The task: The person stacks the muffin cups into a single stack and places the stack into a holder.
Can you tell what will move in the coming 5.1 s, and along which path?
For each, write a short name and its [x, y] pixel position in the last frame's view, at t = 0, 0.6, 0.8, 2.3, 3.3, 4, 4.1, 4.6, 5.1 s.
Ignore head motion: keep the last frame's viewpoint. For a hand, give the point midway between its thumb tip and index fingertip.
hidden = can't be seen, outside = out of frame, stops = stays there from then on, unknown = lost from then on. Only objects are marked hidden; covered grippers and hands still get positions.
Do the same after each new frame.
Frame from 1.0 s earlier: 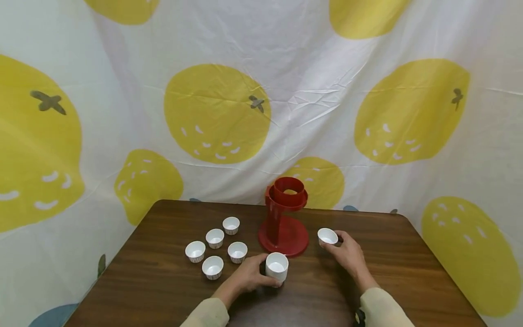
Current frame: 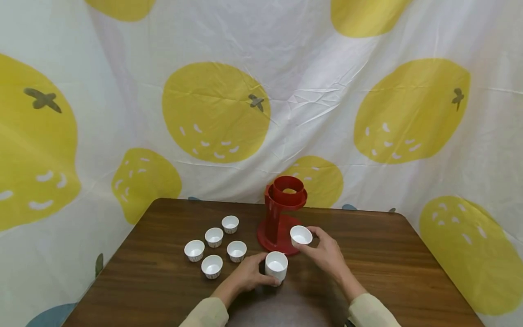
white muffin cup: [301, 236] [292, 240] [288, 242] [277, 255] [277, 262] stops
left hand: [279, 264] [279, 264] [279, 264] [279, 263] [280, 264] [275, 261] [273, 260] [266, 253] [254, 244]
right hand: [300, 232] [293, 236] [290, 238] [278, 251] [280, 255] stops

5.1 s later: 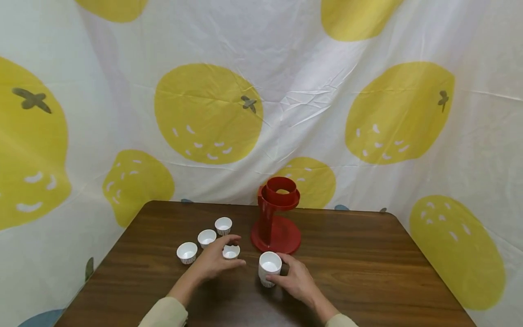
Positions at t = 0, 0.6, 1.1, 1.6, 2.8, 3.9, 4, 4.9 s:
white muffin cup: [187, 253] [187, 253] [187, 253] [187, 253] [187, 253] [184, 241] [185, 240] [198, 229]
left hand: [247, 245] [217, 234] [197, 234] [191, 240] [197, 247] [194, 236] [195, 235] [208, 225]

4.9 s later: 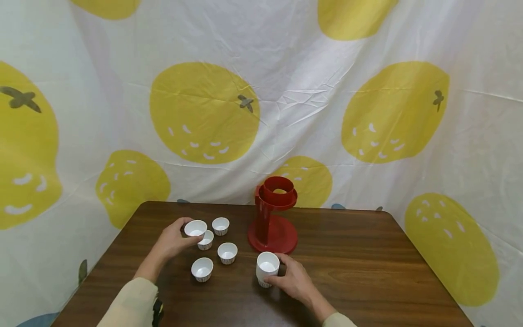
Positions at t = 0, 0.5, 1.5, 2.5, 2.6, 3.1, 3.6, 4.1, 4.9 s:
white muffin cup: [195, 230] [213, 228] [238, 230] [260, 244] [262, 245] [267, 252] [269, 259] stops
left hand: [204, 226] [221, 224] [246, 225] [266, 240] [267, 241] [272, 249] [272, 253] [269, 251] [255, 244]

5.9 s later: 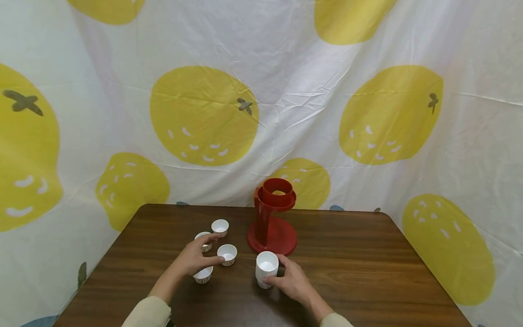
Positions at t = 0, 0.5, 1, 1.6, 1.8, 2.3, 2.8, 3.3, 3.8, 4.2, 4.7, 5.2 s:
white muffin cup: [203, 274] [203, 274] [203, 274] [202, 271] [202, 271] [203, 270] [202, 268] [202, 261] [207, 255] [214, 248] [223, 243] [236, 239]
left hand: [228, 241] [212, 246] [208, 255] [209, 262] [209, 263] [209, 265] [210, 263] [210, 255] [215, 249] [221, 244] [229, 238] [241, 236]

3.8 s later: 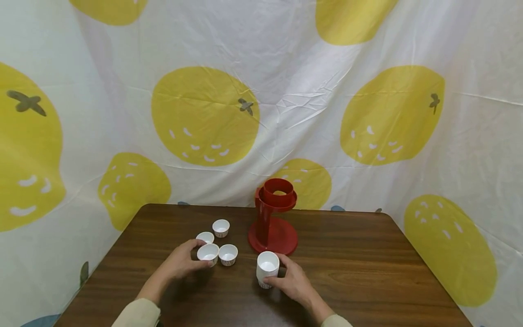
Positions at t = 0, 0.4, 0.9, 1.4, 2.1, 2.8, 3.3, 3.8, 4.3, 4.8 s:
white muffin cup: [208, 254] [215, 248] [224, 243] [237, 239] [253, 242] [266, 252] [268, 257] [267, 261] stops
left hand: [216, 249] [222, 243] [230, 238] [242, 236] [257, 238] [269, 248] [271, 253] [267, 253] [262, 252] [256, 248]

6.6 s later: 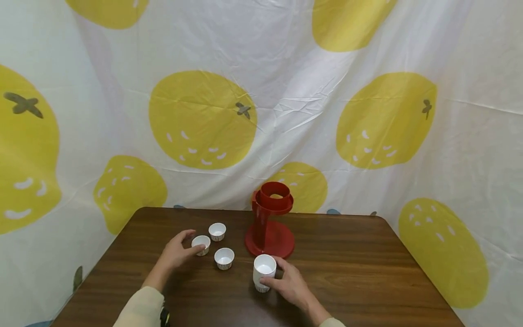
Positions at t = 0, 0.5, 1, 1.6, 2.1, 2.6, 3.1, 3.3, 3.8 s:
white muffin cup: [201, 244] [201, 244] [200, 245] [201, 244] [201, 244] [200, 242] [200, 235] [202, 232] [207, 229]
left hand: [207, 234] [204, 238] [206, 240] [207, 240] [207, 240] [206, 238] [207, 231] [209, 229] [214, 225]

